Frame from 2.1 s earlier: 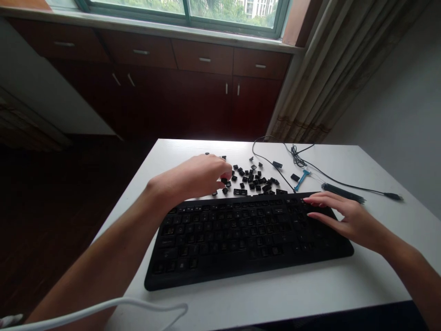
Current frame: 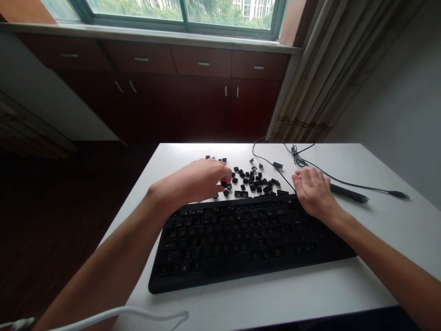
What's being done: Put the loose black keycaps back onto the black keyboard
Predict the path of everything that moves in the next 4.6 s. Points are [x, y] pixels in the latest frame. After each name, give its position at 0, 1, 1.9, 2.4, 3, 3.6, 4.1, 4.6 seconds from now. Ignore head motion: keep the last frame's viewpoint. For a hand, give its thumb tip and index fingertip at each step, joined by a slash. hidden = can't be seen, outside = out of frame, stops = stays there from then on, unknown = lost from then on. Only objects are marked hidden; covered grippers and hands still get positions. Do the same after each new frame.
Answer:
left hand: [222, 188]/[228, 186] [219, 187]/[221, 183] [225, 183]/[224, 183] [196, 266]/[195, 238] [218, 269]/[219, 240] [204, 270]/[204, 244] [215, 266]/[220, 240] [215, 267]/[219, 238]
right hand: [294, 178]/[294, 179] [234, 190]/[230, 185] [240, 192]/[238, 188] [249, 269]/[246, 248] [242, 264]/[240, 242] stops

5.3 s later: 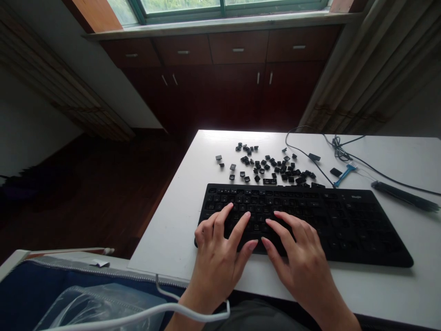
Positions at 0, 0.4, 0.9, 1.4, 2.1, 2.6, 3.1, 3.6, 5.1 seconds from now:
left hand: [248, 239]/[249, 215] [234, 245]/[237, 225] [237, 245]/[241, 224] [236, 245]/[239, 222] [235, 244]/[244, 227] [235, 245]/[242, 225] [236, 244]/[240, 222] [236, 244]/[238, 222] [236, 243]/[231, 216]

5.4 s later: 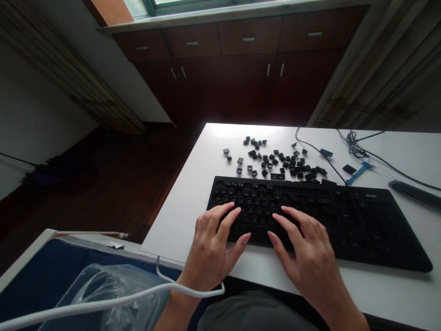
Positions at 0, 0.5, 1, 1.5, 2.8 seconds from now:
right hand: [276, 235]/[275, 216] [273, 239]/[274, 217] [268, 242]/[265, 222] [271, 240]/[272, 226] [271, 240]/[270, 220]

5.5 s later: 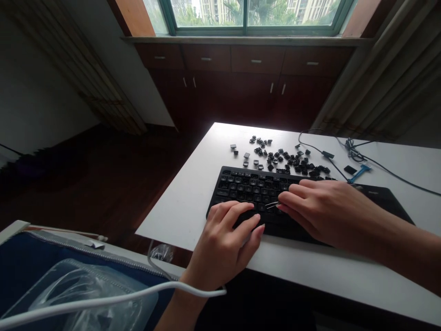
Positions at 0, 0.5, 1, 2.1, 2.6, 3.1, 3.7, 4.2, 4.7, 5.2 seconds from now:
dark-handled wire keycap puller: [314, 198] [306, 194] [305, 199] [300, 180] [319, 143] [339, 184] [330, 221] [359, 197] [333, 188] [351, 199]
left hand: [256, 229]/[262, 217] [255, 230]/[262, 220] [256, 230]/[260, 221] [267, 211]/[265, 185] [270, 208]/[265, 181] [269, 204]/[267, 185] [289, 231]/[293, 219] [262, 210]/[262, 191] [267, 213]/[272, 193] [267, 219]/[271, 198]
right hand: [287, 207]/[293, 211] [284, 207]/[282, 213] [282, 213]/[276, 211] [273, 202]/[277, 206] [285, 181]/[291, 190] [307, 195]/[306, 191] [296, 224]/[288, 219] [331, 202]/[331, 190] [302, 199]/[302, 204] [329, 204]/[322, 194]

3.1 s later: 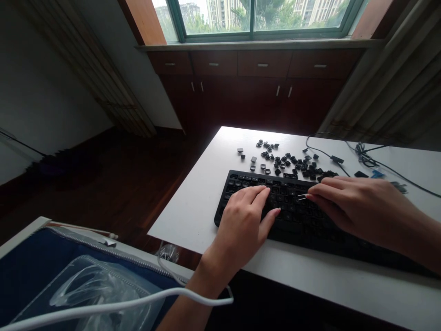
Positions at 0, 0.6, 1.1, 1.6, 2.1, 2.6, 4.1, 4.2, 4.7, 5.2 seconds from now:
dark-handled wire keycap puller: [351, 191] [339, 232] [370, 206] [345, 197] [365, 208] [374, 226] [339, 242] [338, 242] [354, 222] [348, 213]
left hand: [278, 209]/[275, 190] [298, 238]/[303, 225] [270, 215]/[270, 196] [275, 218]/[280, 198] [275, 224]/[279, 203] [275, 222]/[276, 200] [258, 221]/[259, 203] [258, 221]/[259, 203] [266, 225]/[271, 206] [295, 224]/[300, 210]
right hand: [316, 201]/[315, 197] [306, 231]/[297, 225] [342, 209]/[341, 196] [312, 205]/[311, 210] [339, 210]/[332, 200] [351, 224]/[344, 214] [310, 233]/[280, 212] [311, 233]/[279, 211] [311, 231]/[317, 213] [310, 217]/[316, 218]

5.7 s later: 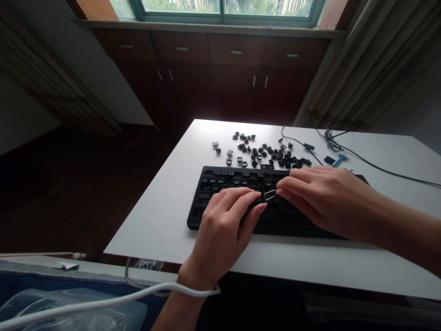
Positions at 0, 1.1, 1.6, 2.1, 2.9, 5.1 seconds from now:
dark-handled wire keycap puller: [317, 186] [318, 204] [333, 190] [364, 191] [342, 202] [344, 195]
left hand: [258, 210]/[263, 197] [245, 224]/[254, 211] [245, 223]/[254, 211] [244, 224]/[255, 209] [250, 222]/[258, 206] [251, 223]/[257, 208]
right hand: [284, 198]/[289, 198] [287, 217]/[277, 212] [313, 197]/[303, 181] [373, 173]/[345, 163] [317, 207]/[309, 193] [315, 200]/[313, 192]

